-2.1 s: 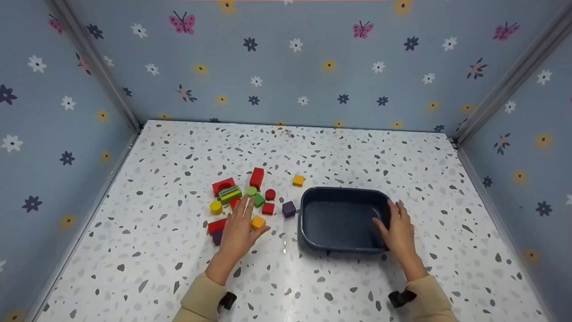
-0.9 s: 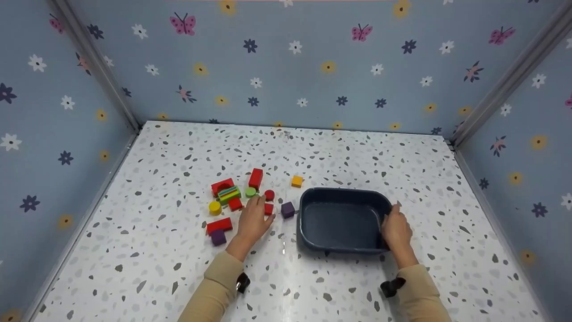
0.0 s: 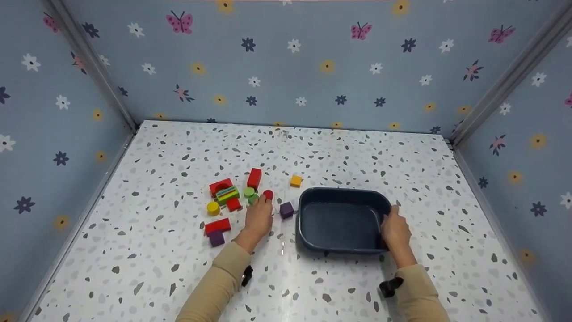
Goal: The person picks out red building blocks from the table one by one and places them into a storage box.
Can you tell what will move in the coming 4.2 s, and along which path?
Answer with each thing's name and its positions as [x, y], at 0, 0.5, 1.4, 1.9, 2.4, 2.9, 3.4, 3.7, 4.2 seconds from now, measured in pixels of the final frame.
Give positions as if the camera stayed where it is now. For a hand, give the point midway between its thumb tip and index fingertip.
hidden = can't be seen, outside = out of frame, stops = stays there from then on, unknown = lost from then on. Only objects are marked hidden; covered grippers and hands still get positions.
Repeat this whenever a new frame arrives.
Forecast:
small red square block: hidden hidden [274, 206] [283, 204] [300, 210] [318, 221] [323, 230] [324, 235] hidden
left hand: [264, 207] [261, 202] [267, 201] [278, 201] [297, 205] [315, 216] [318, 226] stops

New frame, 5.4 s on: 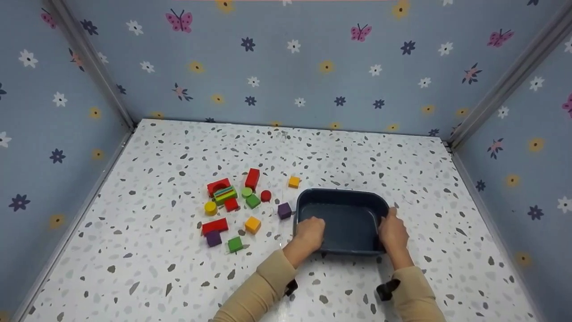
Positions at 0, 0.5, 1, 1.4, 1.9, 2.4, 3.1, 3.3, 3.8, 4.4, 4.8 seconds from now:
left hand: [313, 229] [314, 217] [303, 197] [286, 186] [273, 184] [267, 188] [264, 188] [263, 187] [262, 186] [262, 188] [269, 192]

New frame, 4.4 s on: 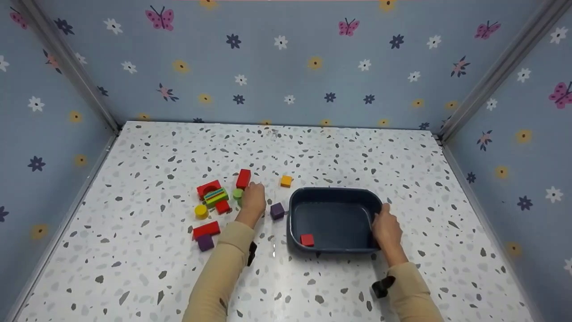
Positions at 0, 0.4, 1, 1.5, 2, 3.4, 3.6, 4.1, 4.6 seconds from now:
red cylinder block: hidden hidden [278, 192] [293, 192] [308, 198] hidden hidden hidden hidden
left hand: [254, 188] [261, 193] [270, 189] [287, 187] [301, 193] [302, 205] stops

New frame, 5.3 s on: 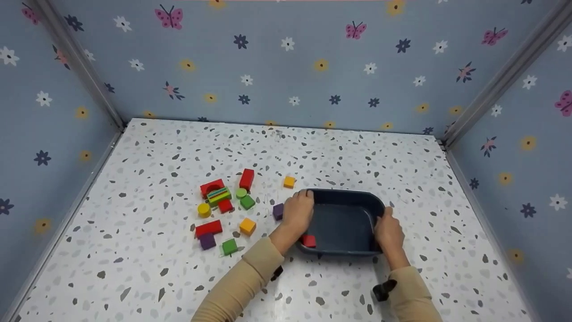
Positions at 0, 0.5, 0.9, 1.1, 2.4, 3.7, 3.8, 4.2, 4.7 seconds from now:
long red rectangular block: [247, 179] [247, 179] [247, 179] [247, 179] [247, 176] [255, 171] [257, 170] [265, 168] [284, 168]
left hand: [303, 197] [290, 183] [271, 175] [264, 172] [240, 177] [247, 172] [249, 171] [257, 168] [275, 168]

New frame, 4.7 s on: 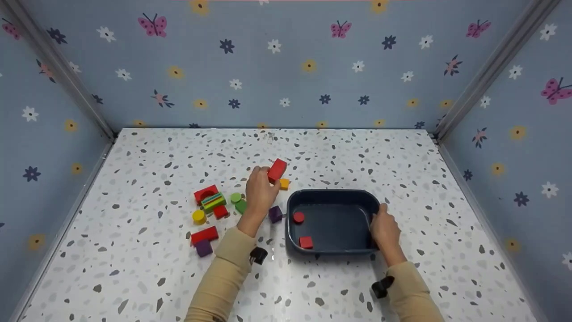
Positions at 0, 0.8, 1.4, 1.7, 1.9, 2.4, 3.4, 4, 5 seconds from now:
long red rectangular block: [276, 171] [305, 191] [314, 204] [315, 209] [314, 211] [314, 212] [314, 212] [311, 216] [311, 216]
left hand: [268, 171] [296, 193] [305, 205] [306, 210] [305, 214] [304, 213] [304, 214] [304, 215] [283, 203]

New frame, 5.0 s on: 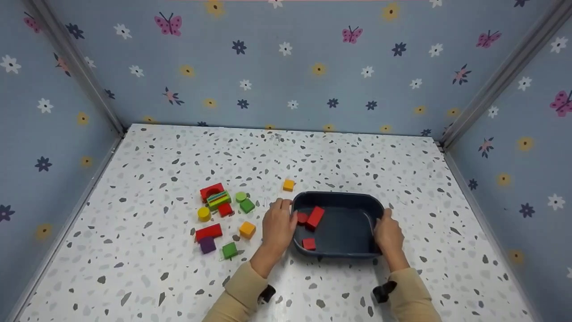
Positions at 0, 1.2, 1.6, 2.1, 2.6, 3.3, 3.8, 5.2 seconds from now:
long red rectangular block: [209, 233] [209, 233] [209, 233] [209, 233] [222, 228] [221, 224] [230, 220] [287, 214]
left hand: [288, 203] [234, 213] [220, 221] [214, 225] [213, 227] [214, 222] [222, 217] [281, 211]

